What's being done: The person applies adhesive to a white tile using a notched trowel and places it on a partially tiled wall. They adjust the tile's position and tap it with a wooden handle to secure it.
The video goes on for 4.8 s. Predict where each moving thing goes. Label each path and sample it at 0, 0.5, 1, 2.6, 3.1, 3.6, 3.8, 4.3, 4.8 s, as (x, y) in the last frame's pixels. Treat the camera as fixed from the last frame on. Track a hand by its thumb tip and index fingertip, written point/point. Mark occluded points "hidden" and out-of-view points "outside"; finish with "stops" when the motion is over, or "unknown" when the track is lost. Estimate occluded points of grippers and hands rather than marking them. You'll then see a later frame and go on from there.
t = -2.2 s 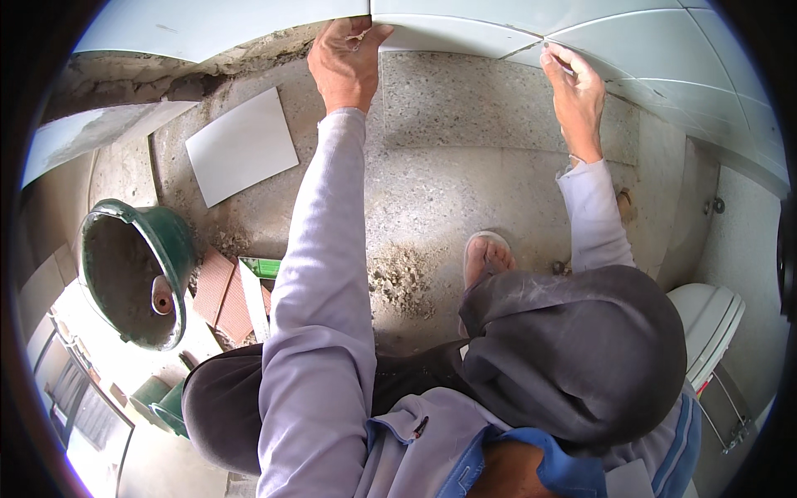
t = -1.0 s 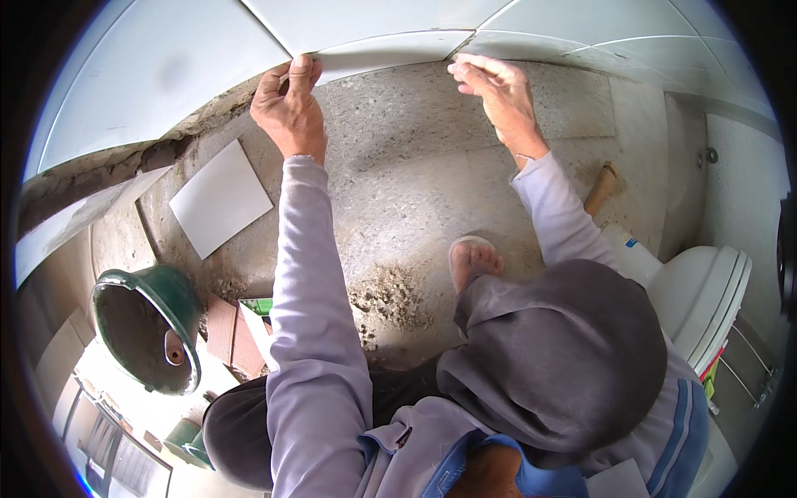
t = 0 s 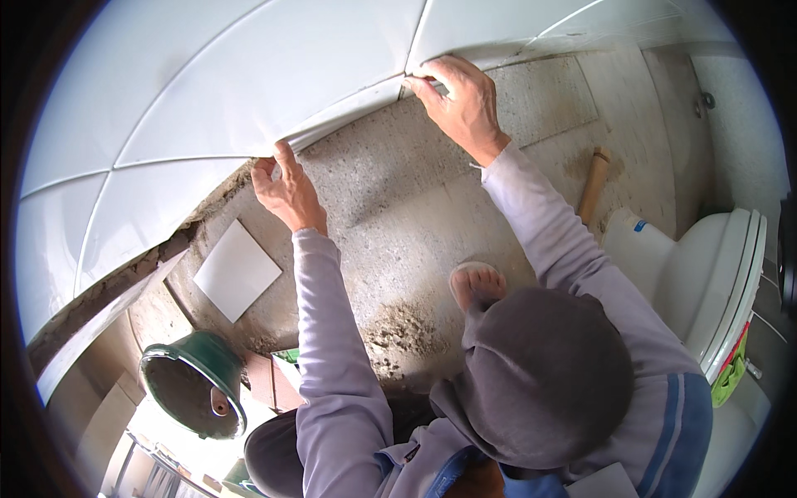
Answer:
left hand: (279, 140)/(281, 160) (281, 142)/(277, 159) (270, 146)/(275, 160) (271, 143)/(270, 158) (268, 141)/(270, 156) (275, 140)/(274, 154) (274, 139)/(276, 152) (271, 163)/(277, 164) (319, 169)/(282, 160)
right hand: (411, 81)/(421, 77) (411, 79)/(419, 76) (411, 82)/(421, 79) (395, 84)/(393, 92) (389, 85)/(397, 91) (399, 87)/(405, 87) (405, 88)/(409, 87) (400, 122)/(397, 112) (488, 165)/(503, 122)

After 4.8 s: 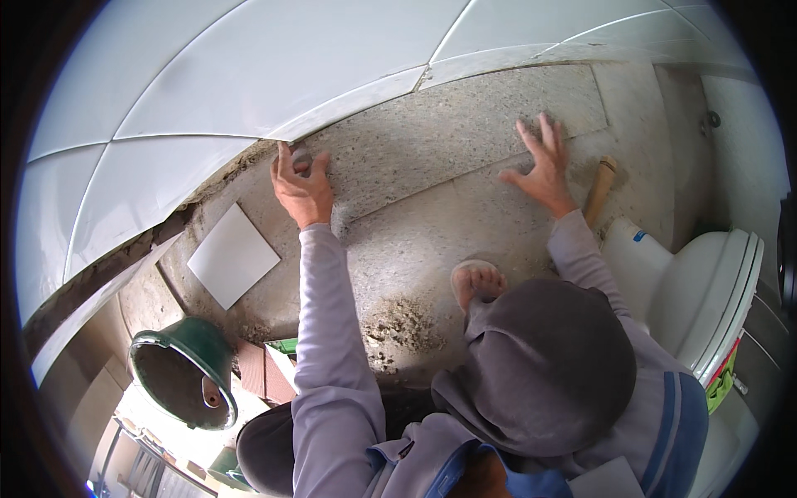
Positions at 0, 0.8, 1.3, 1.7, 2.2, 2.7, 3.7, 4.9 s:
white tile with mortared terracotta back: (349, 103) (352, 98) (352, 97) (354, 99) (352, 99) (348, 102) (348, 101) (369, 144)
left hand: (325, 156)/(287, 144) (288, 129)/(297, 140) (303, 126)/(294, 140) (286, 124)/(293, 137) (271, 131)/(292, 136) (268, 129)/(271, 135) (280, 121)/(276, 126) (308, 183)/(322, 174)
right hand: (497, 164)/(515, 122) (512, 157)/(530, 117) (513, 155)/(530, 117) (516, 153)/(528, 116) (514, 155)/(529, 116) (513, 154)/(528, 116) (516, 153)/(532, 115) (441, 140)/(434, 124)

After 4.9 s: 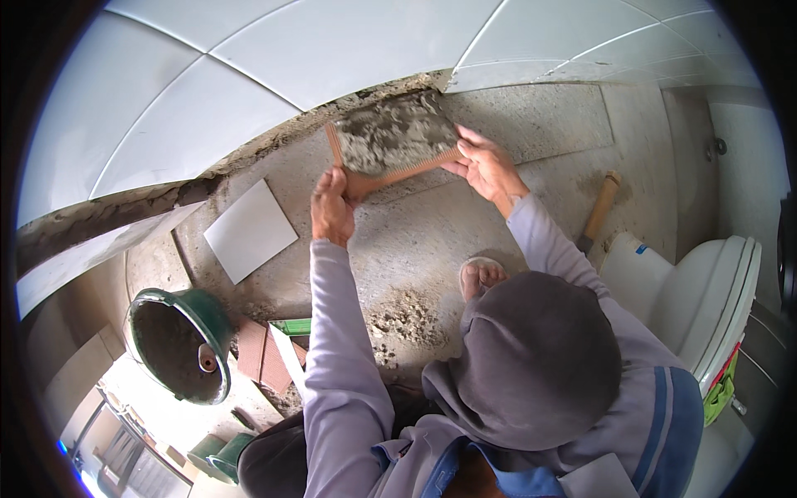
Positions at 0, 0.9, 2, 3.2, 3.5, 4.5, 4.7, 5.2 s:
white tile with mortared terracotta back: (394, 141) hidden (196, 386) (197, 393) (199, 388) (188, 435) (187, 443) (192, 400)
steel trowel with wooden handle: (207, 357) (207, 357) (166, 377) (184, 354) (189, 360) (159, 366) (156, 347) (143, 342)

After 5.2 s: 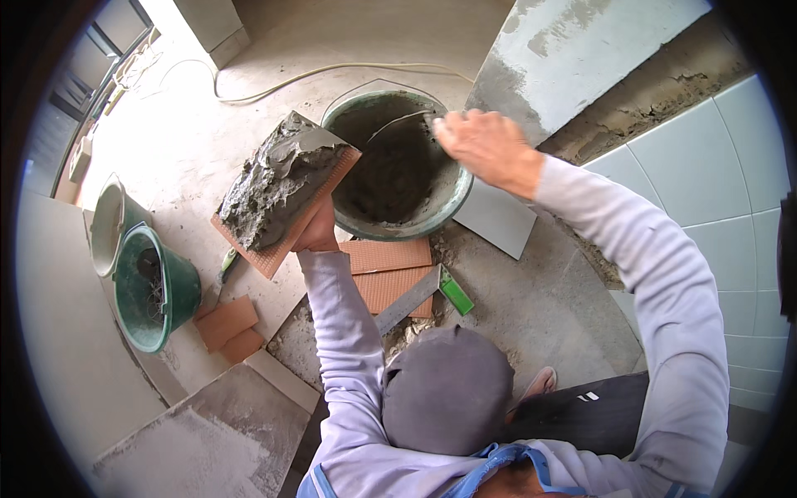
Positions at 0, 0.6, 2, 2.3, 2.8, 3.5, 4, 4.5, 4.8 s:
white tile with mortared terracotta back: (285, 190) (295, 198) (320, 205) (323, 207) (321, 202) (337, 175) (297, 182) (287, 202) (271, 207)
steel trowel with wooden handle: (408, 120) (391, 126) (438, 179) (436, 186) (422, 212) (426, 177) (456, 216) (410, 190) (478, 176)
left hand: (250, 206)/(261, 165) (266, 209)/(276, 171) (289, 217)/(305, 180) (291, 224)/(307, 186) (300, 216)/(314, 183) (362, 148)/(364, 111) (318, 167)/(326, 112) (259, 219)/(271, 161) (228, 240)/(233, 175)
right hand: (465, 138)/(454, 124) (432, 151)/(438, 149) (464, 165)/(471, 165) (466, 178)/(478, 176) (458, 208)/(463, 217) (485, 262)/(494, 218) (500, 263)/(508, 235) (465, 251)/(468, 226) (521, 255)/(518, 224)

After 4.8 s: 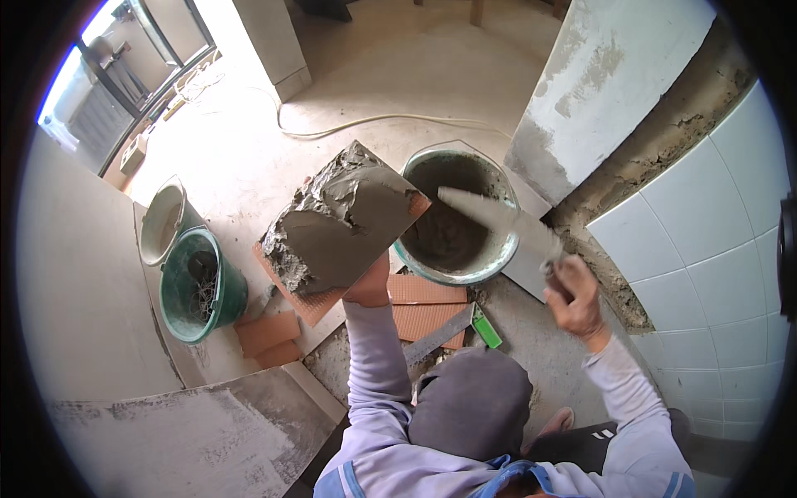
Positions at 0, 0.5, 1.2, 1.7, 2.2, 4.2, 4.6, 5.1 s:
white tile with mortared terracotta back: (342, 229) (376, 258) (424, 139) (574, 303) (583, 319) (606, 321) (608, 316) (613, 310)
steel trowel with wooden handle: (511, 222) (443, 224) (511, 242) stops
left hand: (301, 249)/(314, 198) (326, 252)/(362, 206) (362, 144)/(392, 112) (563, 282)/(571, 275) (582, 301)/(597, 303) (608, 306)/(593, 288) (611, 301)/(591, 286) (612, 287)/(595, 288)
right hand: (544, 289)/(542, 262) (524, 236)/(509, 252) (635, 255)/(620, 243) (610, 393)/(606, 377) (617, 369)/(604, 361) (631, 349)/(623, 346) (636, 342)/(628, 339) (636, 333)/(633, 336)

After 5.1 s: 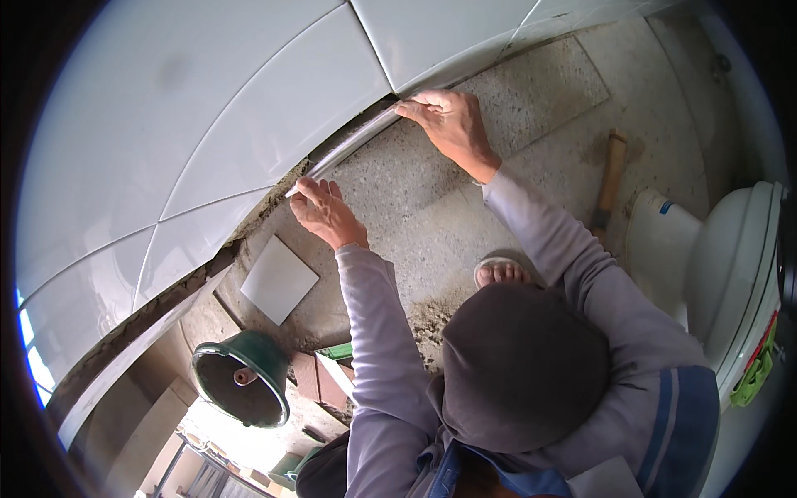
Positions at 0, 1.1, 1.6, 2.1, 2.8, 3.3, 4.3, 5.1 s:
white tile with mortared terracotta back: (352, 142) (353, 131) (361, 122) (357, 130) (351, 124) (347, 130) stops
hammer with wooden handle: (610, 183) (610, 183) (610, 183) (610, 183) (610, 183) (603, 189) (424, 193) (419, 190)
left hand: (296, 180)/(309, 182) (300, 155)/(300, 168) (318, 145)/(301, 167) (309, 148)/(299, 167) (325, 140)/(296, 162) (429, 201)/(359, 174) (330, 157)/(306, 177) (324, 154)/(303, 177)
right hand: (400, 110)/(410, 106) (398, 94)/(419, 99) (400, 101)/(413, 95) (396, 104)/(412, 100) (586, 189)/(613, 169) (570, 174)/(596, 142) (440, 219)/(427, 175) (433, 222)/(421, 173)

